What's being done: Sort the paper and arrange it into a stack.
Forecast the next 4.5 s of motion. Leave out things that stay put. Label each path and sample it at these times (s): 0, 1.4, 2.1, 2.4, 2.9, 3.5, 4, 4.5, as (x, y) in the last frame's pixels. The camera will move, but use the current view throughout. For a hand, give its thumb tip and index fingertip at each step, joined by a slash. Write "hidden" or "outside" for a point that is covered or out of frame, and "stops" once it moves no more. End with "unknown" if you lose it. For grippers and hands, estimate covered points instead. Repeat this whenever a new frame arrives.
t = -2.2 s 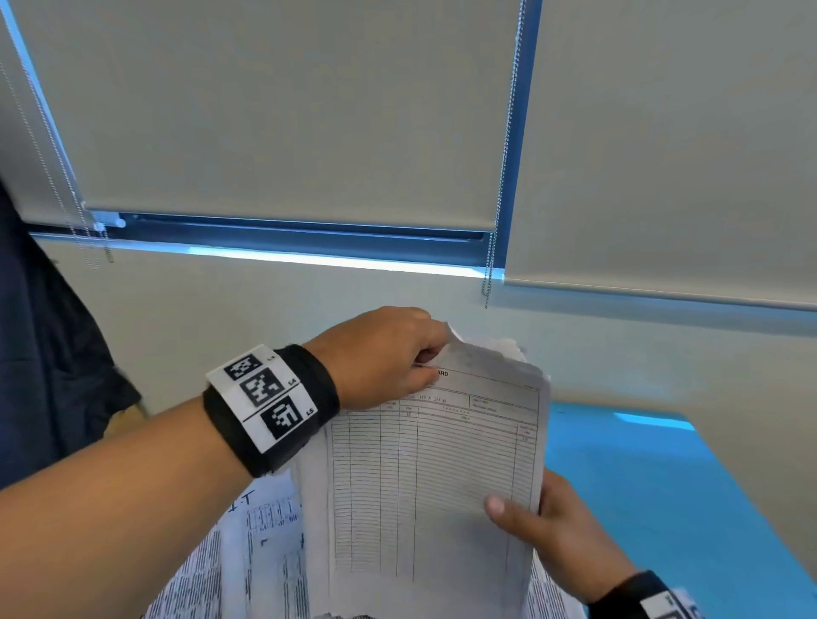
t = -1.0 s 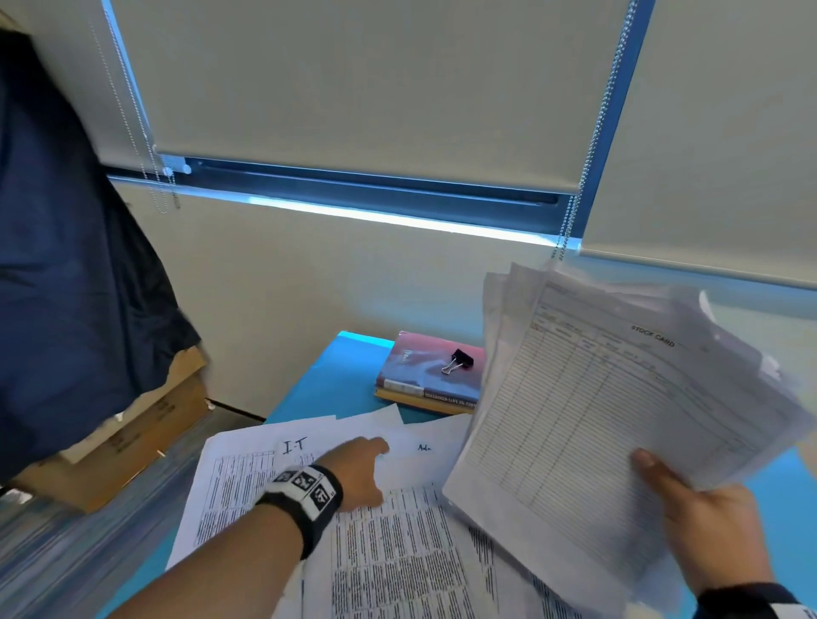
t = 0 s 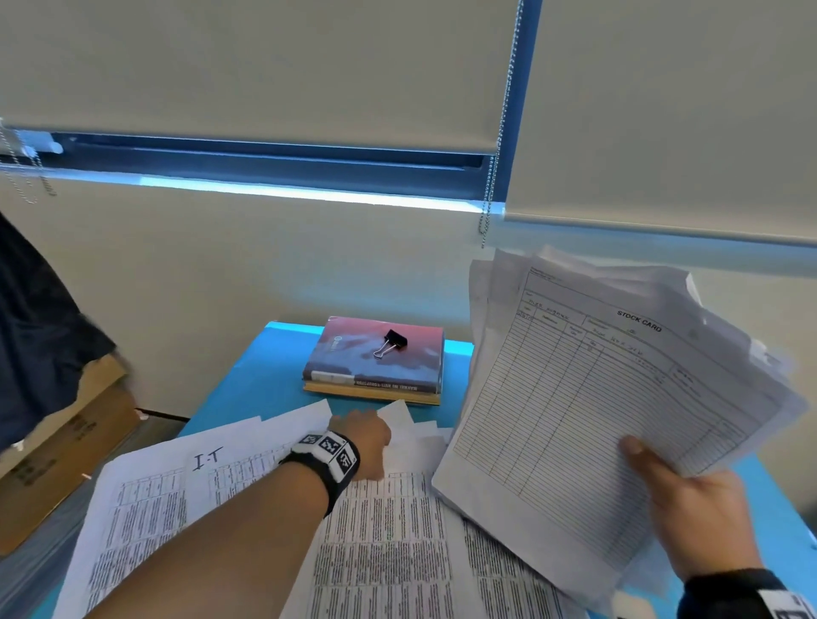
thick stack of printed papers: (600, 421) (484, 305) (457, 425) (435, 429) (478, 382) (413, 366) (377, 429) (399, 479)
printed sheets marked HR: (383, 542) (380, 491) (457, 441) (434, 447) (466, 408) (410, 383) (379, 449) (399, 497)
left hand: (382, 471)/(381, 449) (435, 336)/(428, 322) (289, 342)/(287, 274) (348, 397)/(353, 350) (356, 375)/(306, 327) (272, 404)/(277, 377) (235, 430)/(243, 407) (282, 469)/(288, 449)
right hand: (631, 440)/(638, 437) (453, 434)/(468, 462) (514, 426)/(510, 406) (484, 432)/(485, 401) (536, 385)/(529, 374) (548, 426)/(525, 376) (550, 498)/(526, 432) (513, 473)/(515, 457)

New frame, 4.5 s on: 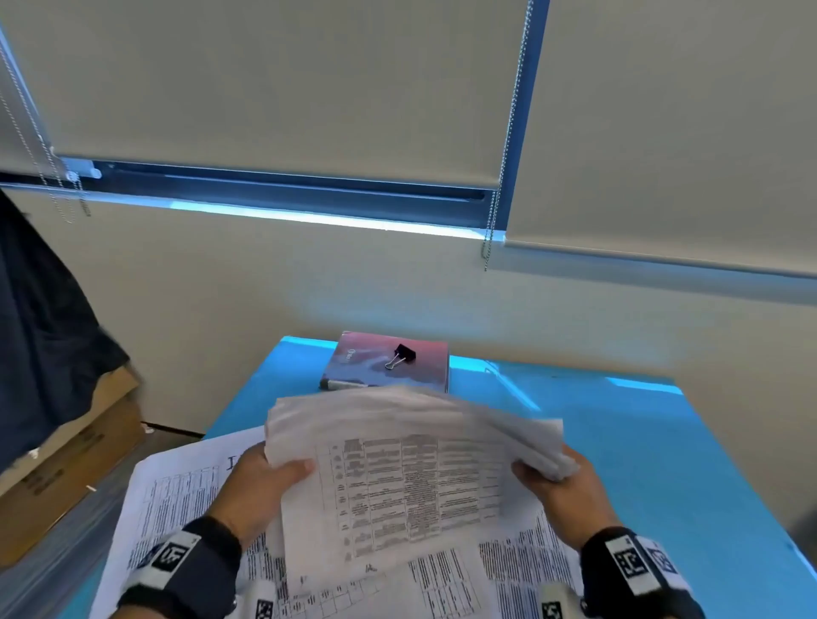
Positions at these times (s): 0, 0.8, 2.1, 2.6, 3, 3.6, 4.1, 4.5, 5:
thick stack of printed papers: (415, 472) (415, 465) (422, 426) (433, 407) (425, 430) (413, 446) (400, 405) (425, 400) (436, 426)
printed sheets marked HR: (415, 488) (421, 486) (420, 435) (433, 409) (428, 432) (419, 456) (400, 417) (425, 408) (436, 432)
left hand: (310, 462)/(315, 445) (330, 475)/(332, 443) (308, 401)/(318, 384) (330, 450)/(327, 419) (327, 469)/(326, 423) (294, 446)/(285, 383) (374, 344)/(362, 352) (368, 394)/(368, 372) (396, 447)/(398, 426)
right hand: (516, 468)/(518, 453) (522, 450)/(514, 391) (508, 480)/(501, 462) (517, 477)/(510, 461) (521, 441)/(519, 431) (503, 439)/(506, 448) (500, 340)/(538, 296) (483, 385)/(481, 371) (469, 450)/(467, 455)

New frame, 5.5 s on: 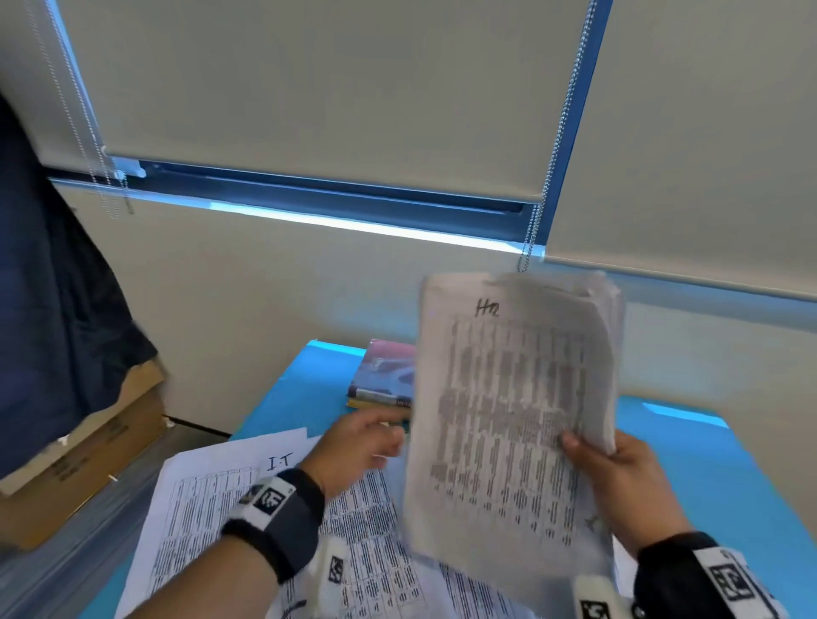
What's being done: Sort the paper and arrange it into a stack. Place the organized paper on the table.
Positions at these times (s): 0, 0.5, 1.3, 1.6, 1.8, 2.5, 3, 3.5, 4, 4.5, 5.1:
thick stack of printed papers: (513, 428) (569, 428) (544, 437) (548, 439) (537, 442) (536, 449) (537, 445) (522, 429) (541, 374) (520, 312) (501, 432)
printed sheets marked HR: (508, 428) (559, 427) (538, 441) (541, 445) (530, 447) (527, 456) (529, 451) (512, 431) hidden hidden hidden
printed sheets marked I.T: (217, 504) (343, 529) (272, 543) (270, 540) (266, 543) (283, 552) (268, 506) (270, 428) (580, 544) (623, 558) (616, 488)
left hand: (408, 436)/(409, 422) (335, 444)/(341, 428) (254, 468)/(248, 465) (240, 461)/(241, 462) (236, 461)/(236, 460) (240, 497)/(239, 478) (239, 427)/(241, 415) (257, 308)/(248, 306) (451, 345)/(438, 340) (471, 350)/(451, 346) (431, 426)/(413, 379)
right hand: (562, 439)/(561, 456) (610, 431)/(603, 439) (587, 449)/(582, 459) (587, 454)/(582, 461) (580, 454)/(575, 462) (578, 461)/(575, 472) (577, 455)/(575, 466) (561, 436)/(561, 453) (531, 463)/(517, 473) (521, 449)/(519, 426) (560, 439)/(544, 440)

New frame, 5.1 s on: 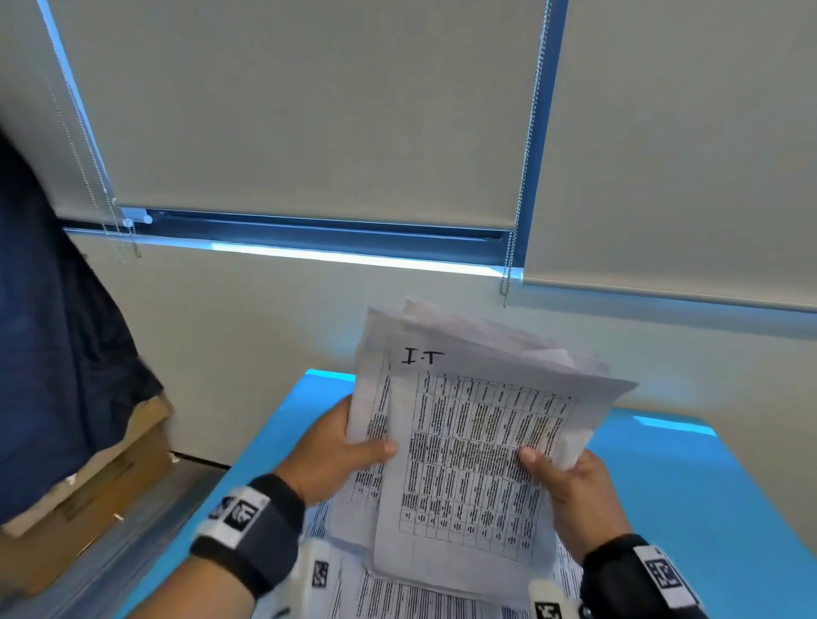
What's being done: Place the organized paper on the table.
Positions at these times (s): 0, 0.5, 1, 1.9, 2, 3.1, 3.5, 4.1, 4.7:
thick stack of printed papers: (475, 447) (475, 443) (473, 391) (435, 487) (438, 470) (445, 471) (431, 483) (411, 432) (423, 459)
printed sheets marked I.T: (472, 466) (469, 450) (483, 395) (444, 496) (444, 479) (445, 477) (435, 488) (405, 441) (423, 463)
left hand: (408, 444)/(394, 401) (394, 428)/(380, 406) (372, 439)/(371, 413) (336, 493)/(342, 472) (344, 485)/(342, 460) (361, 480)/(360, 448) (344, 431)/(336, 362) (374, 401)/(363, 416) (395, 480)/(387, 454)
right hand: (525, 450)/(519, 454) (524, 428)/(521, 434) (532, 420)/(516, 412) (525, 488)/(523, 470) (536, 481)/(533, 464) (525, 473)/(530, 450) (521, 471)/(521, 453) (507, 383)/(547, 345) (461, 482)/(462, 464)

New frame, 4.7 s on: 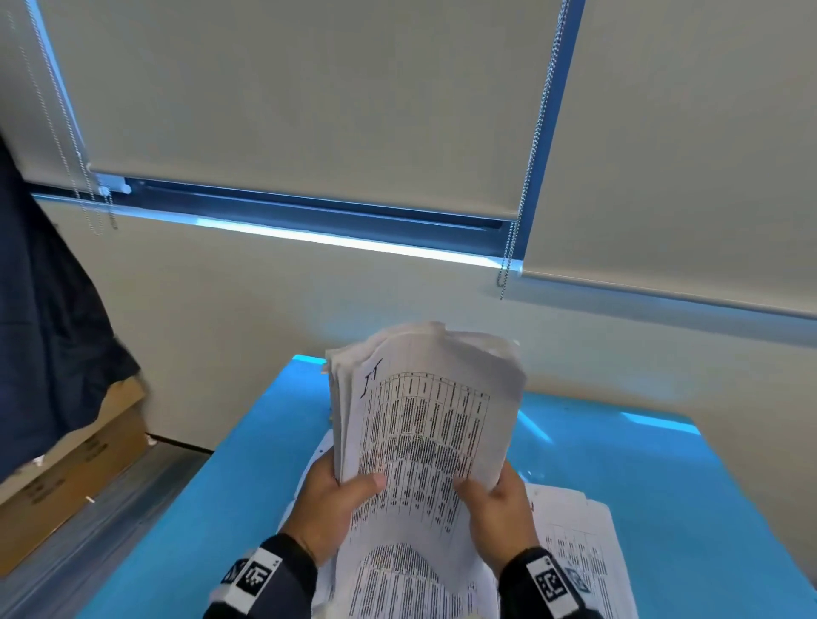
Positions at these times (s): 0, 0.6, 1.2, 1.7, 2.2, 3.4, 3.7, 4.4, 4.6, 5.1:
thick stack of printed papers: (419, 453) (259, 413) (205, 461) (208, 463) (205, 463) (207, 464) (209, 467) (208, 468) (210, 467) (253, 435)
printed sheets marked I.T: (419, 457) (259, 413) (205, 461) (208, 463) (205, 463) (207, 464) (209, 467) (208, 468) (210, 467) (253, 435)
printed sheets marked I.T: (398, 587) (398, 587) (364, 511) (377, 554) (351, 560) (357, 539) (346, 531) (352, 530) (355, 522) (390, 479)
left hand: (390, 474)/(382, 447) (233, 441)/(234, 425) (183, 486)/(189, 478) (179, 493)/(191, 478) (183, 495)/(195, 480) (185, 485)/(197, 478) (183, 494)/(196, 474) (187, 487)/(199, 479) (183, 492)/(196, 477) (213, 447)/(222, 426)
right hand: (457, 477)/(458, 459) (445, 440)/(460, 437) (433, 470)/(434, 445) (479, 489)/(465, 469) (420, 501)/(429, 484) (401, 493)/(403, 463) (402, 474)/(409, 460) (427, 475)/(426, 469) (443, 475)/(435, 463) (530, 424)/(513, 422)

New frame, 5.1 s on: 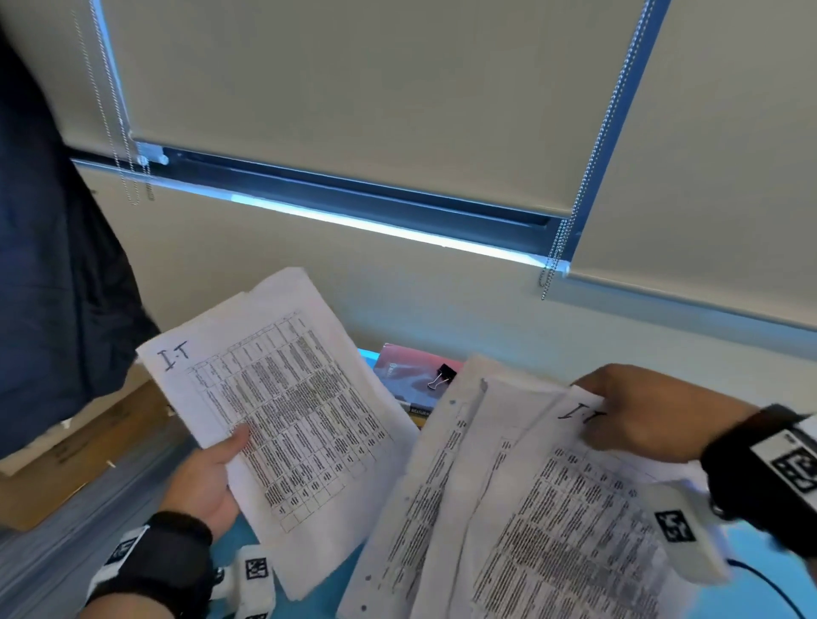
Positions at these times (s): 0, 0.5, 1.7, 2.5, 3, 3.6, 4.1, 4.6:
thick stack of printed papers: (287, 421) (390, 347) (455, 472) (285, 451) (286, 458) stops
printed sheets marked I.T: (287, 421) (390, 340) hidden hidden hidden hidden hidden hidden
printed sheets marked I.T: (536, 517) (469, 471) (473, 477) (300, 446) stops
printed sheets marked Admin: (522, 579) (522, 579) (522, 579) (525, 594) (553, 606) outside (519, 610) (530, 614)
left hand: (248, 430)/(256, 408) (364, 421)/(376, 417) (387, 453)/(391, 443) (256, 489)/(253, 480) (261, 491)/(265, 484) stops
right hand: (595, 439)/(573, 434) (520, 362)/(517, 350) (465, 352)/(500, 328) (515, 532)/(514, 493) (556, 506)/(550, 501) (525, 576)/(520, 519) (507, 501)/(495, 474) (531, 531)/(512, 501)

